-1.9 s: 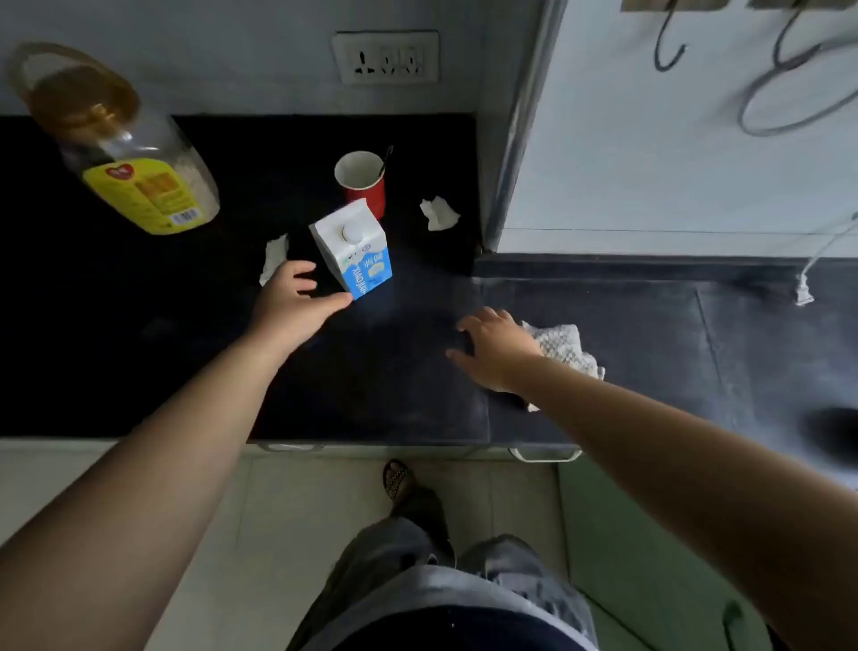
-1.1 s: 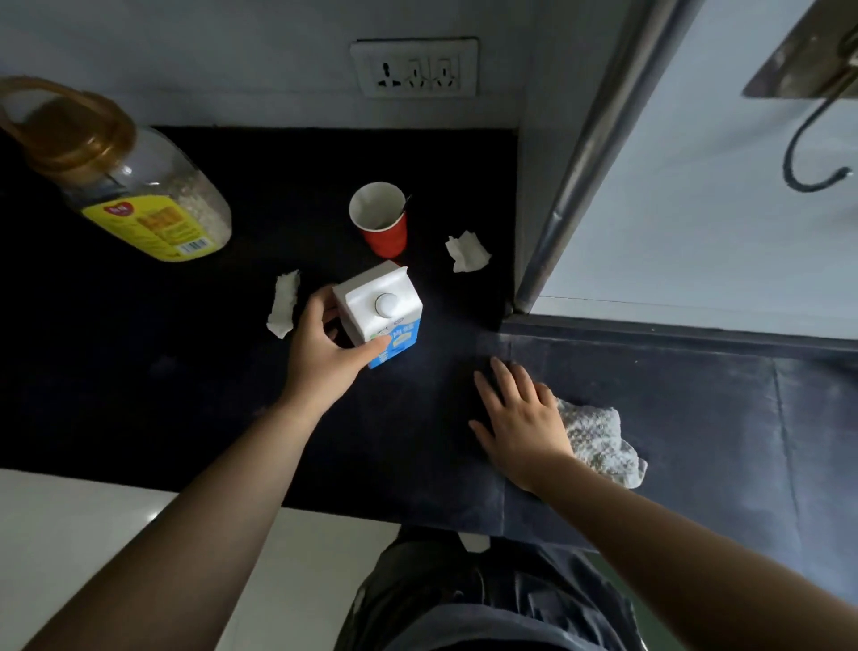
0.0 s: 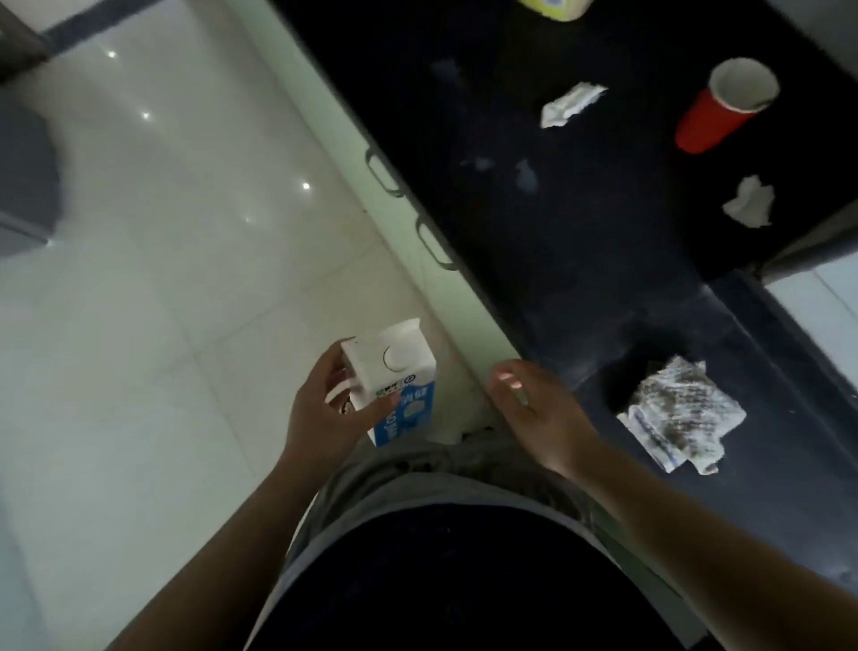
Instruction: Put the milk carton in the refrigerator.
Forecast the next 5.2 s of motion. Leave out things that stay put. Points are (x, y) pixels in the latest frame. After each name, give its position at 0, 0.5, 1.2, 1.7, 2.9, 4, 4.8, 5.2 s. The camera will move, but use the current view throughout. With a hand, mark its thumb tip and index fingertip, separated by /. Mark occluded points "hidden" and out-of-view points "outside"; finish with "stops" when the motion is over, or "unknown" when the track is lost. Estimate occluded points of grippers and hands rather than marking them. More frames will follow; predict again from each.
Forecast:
blue and white milk carton: (394, 383) outside outside outside outside outside outside outside
left hand: (402, 400)/(363, 343) outside outside outside outside outside outside outside
right hand: (490, 382)/(489, 378) (105, 369)/(125, 357) outside outside outside outside outside outside

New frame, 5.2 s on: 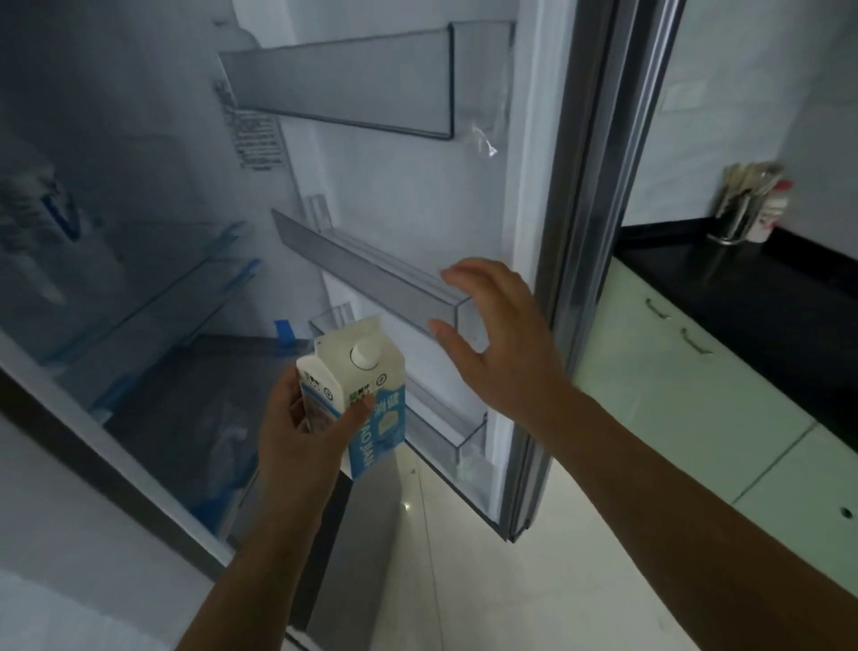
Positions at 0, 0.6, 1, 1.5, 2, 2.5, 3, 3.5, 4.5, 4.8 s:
blue and white milk carton: (357, 396) (376, 318) (340, 271) (304, 279) (297, 278) (168, 254) (24, 276) outside (8, 289) (8, 289)
grey upper refrigerator door: (436, 242) (469, 196) (470, 178) (439, 181) (420, 167) (326, 219) stops
left hand: (365, 404)/(332, 364) (386, 315)/(364, 281) (348, 265)/(318, 236) (315, 265)/(280, 245) (317, 252)/(275, 248) (201, 229)/(144, 218) (47, 252)/outside (10, 266)/outside (60, 250)/outside (247, 223)/(218, 213)
right hand: (436, 316)/(448, 274) (489, 259)/(488, 245) (409, 226)/(407, 210) (390, 213)/(389, 211) (366, 205)/(363, 194) (234, 228)/(225, 221) (134, 259)/(133, 253) (137, 267)/(137, 266) (174, 256)/(174, 247) (292, 182)/(281, 169)

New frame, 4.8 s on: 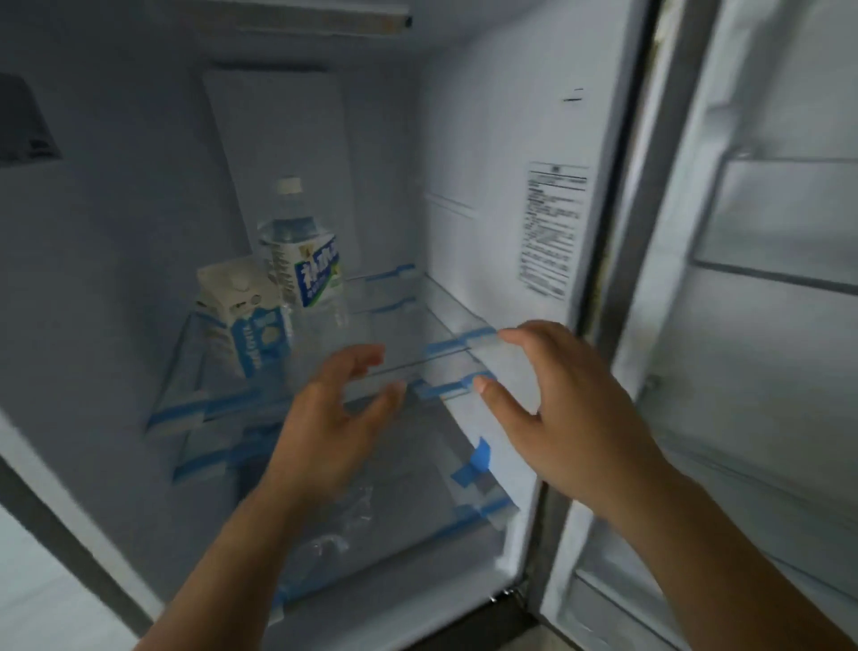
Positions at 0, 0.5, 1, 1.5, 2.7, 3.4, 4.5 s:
grey upper refrigerator door: (751, 336) (751, 336) (751, 336) outside hidden outside (149, 547)
left hand: (401, 384)/(386, 351) (837, 592)/(847, 511) (785, 615)/(802, 522) outside/(710, 599) unknown
right hand: (477, 371)/(498, 329) outside outside unknown

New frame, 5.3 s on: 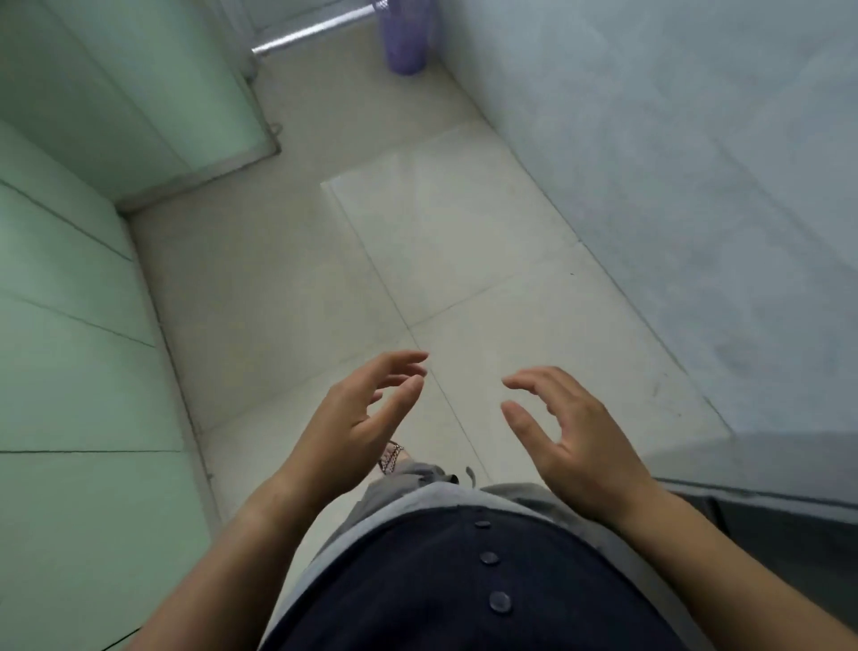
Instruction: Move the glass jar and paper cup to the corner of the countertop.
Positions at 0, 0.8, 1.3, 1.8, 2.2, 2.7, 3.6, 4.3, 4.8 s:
left hand: (418, 381)/(434, 358) (86, 178)/(107, 179) outside outside outside outside outside outside outside
right hand: (509, 404)/(496, 382) (153, 128)/(175, 149) outside outside outside outside outside outside outside

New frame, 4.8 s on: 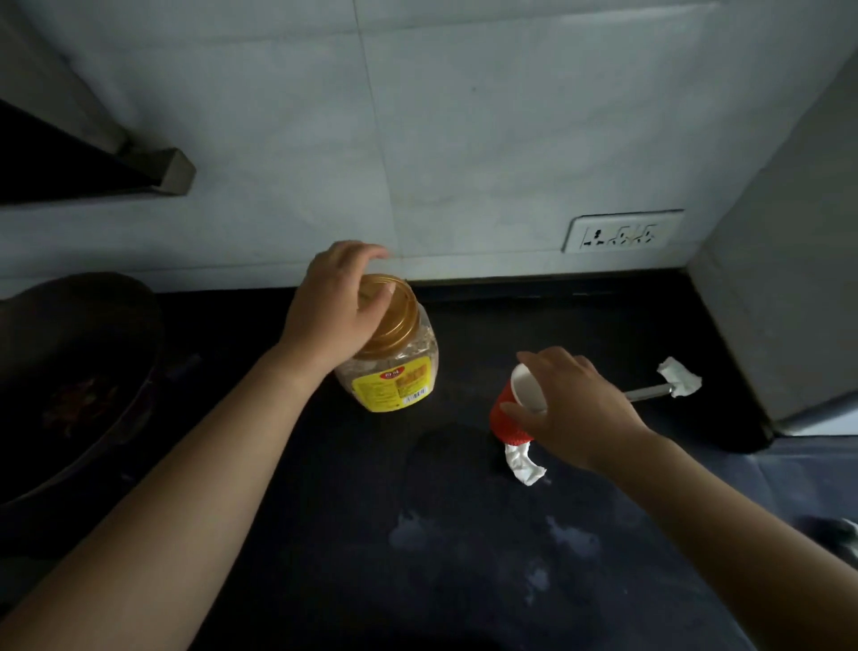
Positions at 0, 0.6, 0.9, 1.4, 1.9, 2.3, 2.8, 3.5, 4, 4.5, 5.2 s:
clear jar with gold lid and yellow label: (385, 349) (397, 376) (435, 473) outside outside outside outside outside outside outside outside
red paper cup: (516, 407) (568, 451) (607, 520) outside outside outside outside outside outside outside outside
metal spoon: (641, 395) (759, 472) (848, 580) outside outside outside outside outside outside outside outside
left hand: (387, 285)/(384, 260) (408, 309)/(405, 308) (461, 424)/(451, 410) outside unknown
right hand: (498, 398)/(514, 344) (560, 448)/(578, 374) (610, 546)/(611, 447) outside/(526, 617) outside outside outside outside outside outside outside

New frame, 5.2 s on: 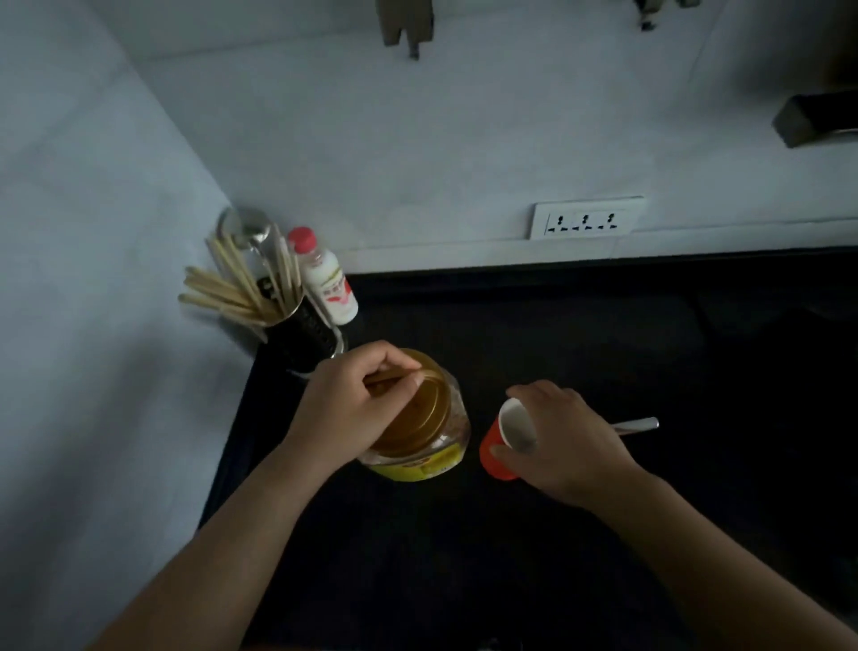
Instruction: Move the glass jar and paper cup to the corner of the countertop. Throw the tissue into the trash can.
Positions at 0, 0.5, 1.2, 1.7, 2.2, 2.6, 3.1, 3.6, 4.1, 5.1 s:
clear jar with gold lid and yellow label: (413, 420) (389, 309) (385, 277) stops
red paper cup: (507, 439) (486, 382) (453, 337) (387, 360) (396, 353) stops
metal spoon: (626, 428) (583, 376) (526, 310) (437, 326) (400, 352) (400, 352) (391, 329) (268, 242) (249, 279) (256, 313)
left hand: (421, 379)/(422, 372) (399, 248)/(398, 247) (342, 316)/(332, 292) (354, 423)/(351, 395) (355, 424)/(352, 393) (356, 421)/(351, 386) (355, 427)/(351, 391) (327, 424)/(320, 396) (324, 433)/(319, 404) (413, 527)/(432, 510)
right hand: (485, 443)/(499, 380) (459, 376)/(482, 323) (428, 337)/(443, 297) (367, 370)/(371, 330) (377, 324)/(377, 293) (411, 336)/(419, 323) (402, 320)/(403, 315) (317, 225)/(313, 228) (279, 282)/(284, 282) (524, 555)/(524, 528)

